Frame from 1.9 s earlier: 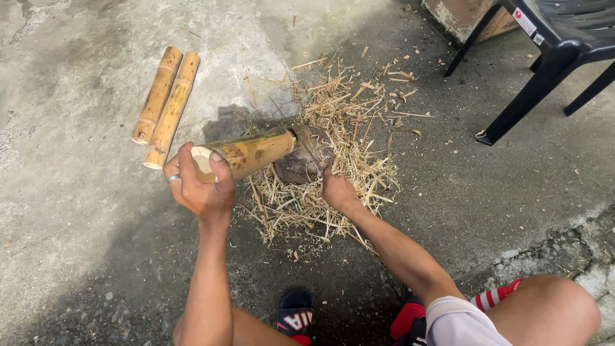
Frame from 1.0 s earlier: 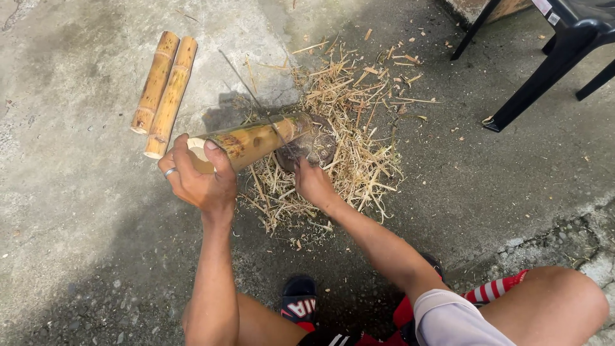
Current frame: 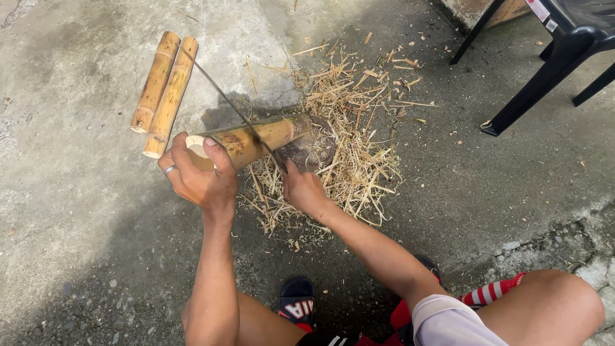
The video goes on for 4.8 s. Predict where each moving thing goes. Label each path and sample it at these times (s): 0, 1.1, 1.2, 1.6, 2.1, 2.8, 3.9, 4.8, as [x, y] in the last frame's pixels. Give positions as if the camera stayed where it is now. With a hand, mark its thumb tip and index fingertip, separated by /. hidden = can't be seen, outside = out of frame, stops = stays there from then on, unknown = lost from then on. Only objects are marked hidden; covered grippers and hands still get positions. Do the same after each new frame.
green-yellow hollow bamboo tube: [246, 143] [244, 144] [245, 146] [247, 150] [253, 155] [258, 156] [257, 153] [252, 156]
long dark machete: [238, 113] [276, 119] [294, 126] [239, 122] [233, 126] [212, 123] [257, 113] [238, 119]
left hand: [208, 142]/[181, 135] [203, 143]/[176, 138] [202, 144]/[175, 138] [217, 154]/[191, 140] [235, 159]/[205, 148] [244, 161]/[212, 147] [241, 159]/[210, 146] [235, 159]/[205, 148]
right hand: [286, 175]/[288, 167] [304, 174]/[305, 170] [316, 173]/[318, 168] [291, 180]/[291, 173] [291, 185]/[291, 180] [291, 189]/[292, 180] [302, 170]/[306, 171] [297, 172]/[299, 172]

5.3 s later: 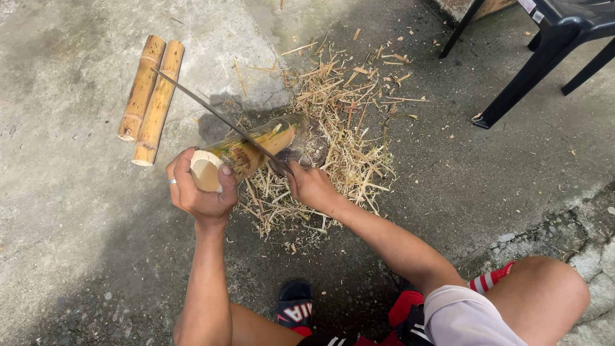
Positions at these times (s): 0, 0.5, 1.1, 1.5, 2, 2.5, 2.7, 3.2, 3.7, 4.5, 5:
green-yellow hollow bamboo tube: [245, 154] [244, 152] [242, 155] [243, 150] [245, 150] [246, 148] [243, 147] [239, 149] [238, 149] [232, 149] [233, 151]
long dark machete: [227, 123] [263, 111] [278, 123] [303, 125] [191, 132] [230, 124] [251, 110] [251, 115] [238, 123] [259, 114] [241, 117]
left hand: [223, 162]/[191, 150] [220, 163]/[188, 150] [218, 157]/[186, 145] [218, 157]/[188, 146] [217, 158]/[185, 148] [221, 157]/[190, 148] [216, 156]/[185, 147] [210, 156]/[179, 147] [209, 157]/[179, 146] [201, 157]/[172, 148] [202, 157]/[173, 147]
right hand: [293, 172]/[294, 166] [300, 166]/[300, 163] [314, 167]/[317, 163] [327, 171]/[328, 167] [281, 181]/[283, 172] [289, 174]/[287, 168] [298, 165]/[303, 166] [298, 167]/[303, 171] [298, 165]/[301, 166] [298, 162]/[303, 163] [296, 168]/[301, 169]

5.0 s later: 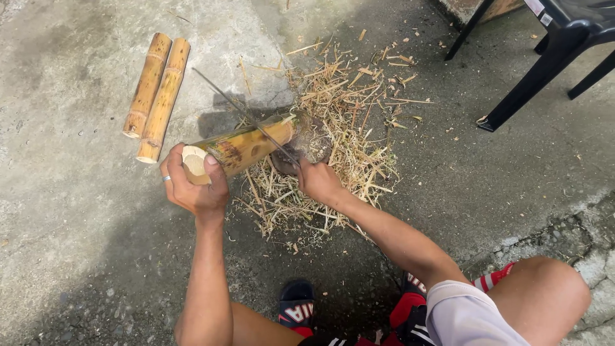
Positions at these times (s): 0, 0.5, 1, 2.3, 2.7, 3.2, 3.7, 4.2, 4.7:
green-yellow hollow bamboo tube: [240, 150] [241, 152] [243, 151] [242, 149] [237, 148] [241, 146] [245, 148] [263, 161] [262, 159]
long dark machete: [248, 117] [237, 129] [242, 126] [276, 121] [285, 119] [313, 134] [343, 182] [284, 131] [216, 119]
left hand: [210, 156]/[182, 146] [212, 158]/[184, 147] [210, 155]/[182, 148] [205, 153]/[175, 148] [202, 153]/[173, 150] [209, 151]/[175, 146] [236, 159]/[199, 122] [262, 167]/[222, 146] [258, 172]/[211, 159]
right hand: [302, 169]/[306, 169] [302, 171]/[303, 163] [294, 179]/[299, 179] [300, 171]/[305, 172] [306, 170]/[310, 172] [331, 187]/[333, 188] [349, 217]/[347, 219] [324, 196]/[322, 194] [294, 200]/[297, 193]

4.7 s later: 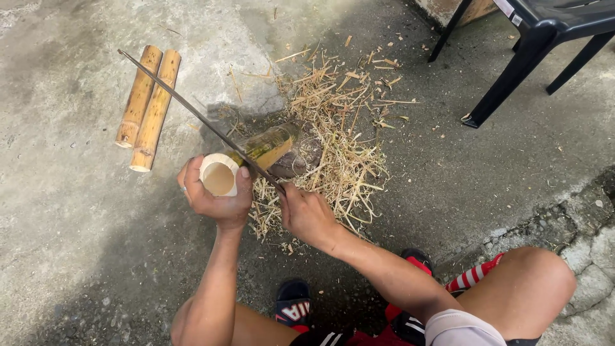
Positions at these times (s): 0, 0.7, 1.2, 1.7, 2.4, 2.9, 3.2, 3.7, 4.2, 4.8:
green-yellow hollow bamboo tube: [250, 157] [253, 151] [251, 159] [244, 157] [242, 161] [236, 159] [238, 161] [235, 153] [233, 158] [249, 163]
long dark machete: [205, 121] [208, 113] [196, 126] [231, 119] [254, 124] [253, 121] [265, 124] [251, 123] [233, 136] [251, 134]
left hand: [247, 170]/[200, 159] [247, 165]/[206, 157] [241, 163]/[203, 156] [230, 163]/[194, 157] [221, 164]/[187, 158] [218, 165]/[183, 158] [214, 166]/[180, 158] [214, 164]/[179, 156] [217, 165]/[181, 158] [238, 169]/[201, 159]
right hand: [283, 196]/[285, 190] [286, 189]/[284, 176] [284, 185]/[287, 184] [289, 179]/[290, 176] [297, 168]/[299, 172] [295, 169]/[299, 169] [301, 166]/[305, 166] [302, 173]/[303, 170] [295, 178]/[298, 171] [299, 190]/[296, 187]

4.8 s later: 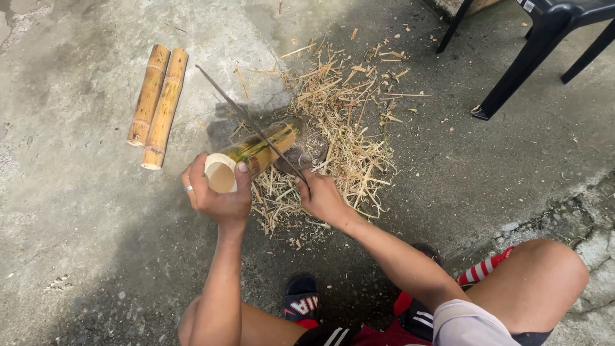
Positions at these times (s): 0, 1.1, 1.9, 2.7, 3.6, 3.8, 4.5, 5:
long dark machete: [254, 125] [197, 128] [239, 120] [272, 114] [247, 122] [246, 125] [247, 119] [250, 113]
left hand: [241, 160]/[203, 151] [246, 160]/[210, 155] [241, 160]/[205, 152] [236, 162]/[203, 156] [237, 165]/[202, 157] [237, 166]/[203, 157] [228, 159]/[197, 155] [227, 161]/[193, 155]
right hand: [303, 181]/[300, 177] [284, 187]/[289, 182] [291, 174]/[294, 174] [301, 162]/[305, 166] [293, 180]/[294, 181] [296, 179]/[300, 187] [291, 169]/[295, 171] [291, 169]/[297, 172]

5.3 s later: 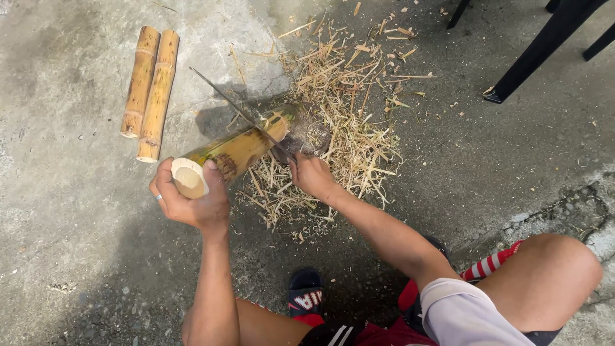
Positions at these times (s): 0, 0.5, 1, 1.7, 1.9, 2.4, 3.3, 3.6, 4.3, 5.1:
green-yellow hollow bamboo tube: [232, 154] [233, 146] [234, 150] [228, 145] [226, 150] [236, 151] [243, 151] [243, 144] [237, 148] [238, 155]
long dark machete: [244, 114] [244, 106] [227, 122] [257, 102] [240, 127] [227, 121] [246, 107] [258, 99] [226, 120] [270, 112]
left hand: [210, 160]/[173, 155] [208, 158]/[170, 155] [208, 161]/[173, 157] [201, 160]/[166, 155] [201, 160]/[166, 156] [213, 161]/[179, 155] [223, 164]/[187, 155] [223, 163]/[184, 156] [218, 166]/[180, 158] [211, 166]/[176, 160]
right hand: [289, 157]/[294, 161] [295, 156]/[300, 157] [289, 160]/[293, 156] [303, 153]/[308, 152] [301, 164]/[303, 159] [290, 167]/[288, 158] [300, 159]/[300, 156] [301, 155]/[304, 153] [293, 161]/[293, 159] [310, 154]/[310, 150]

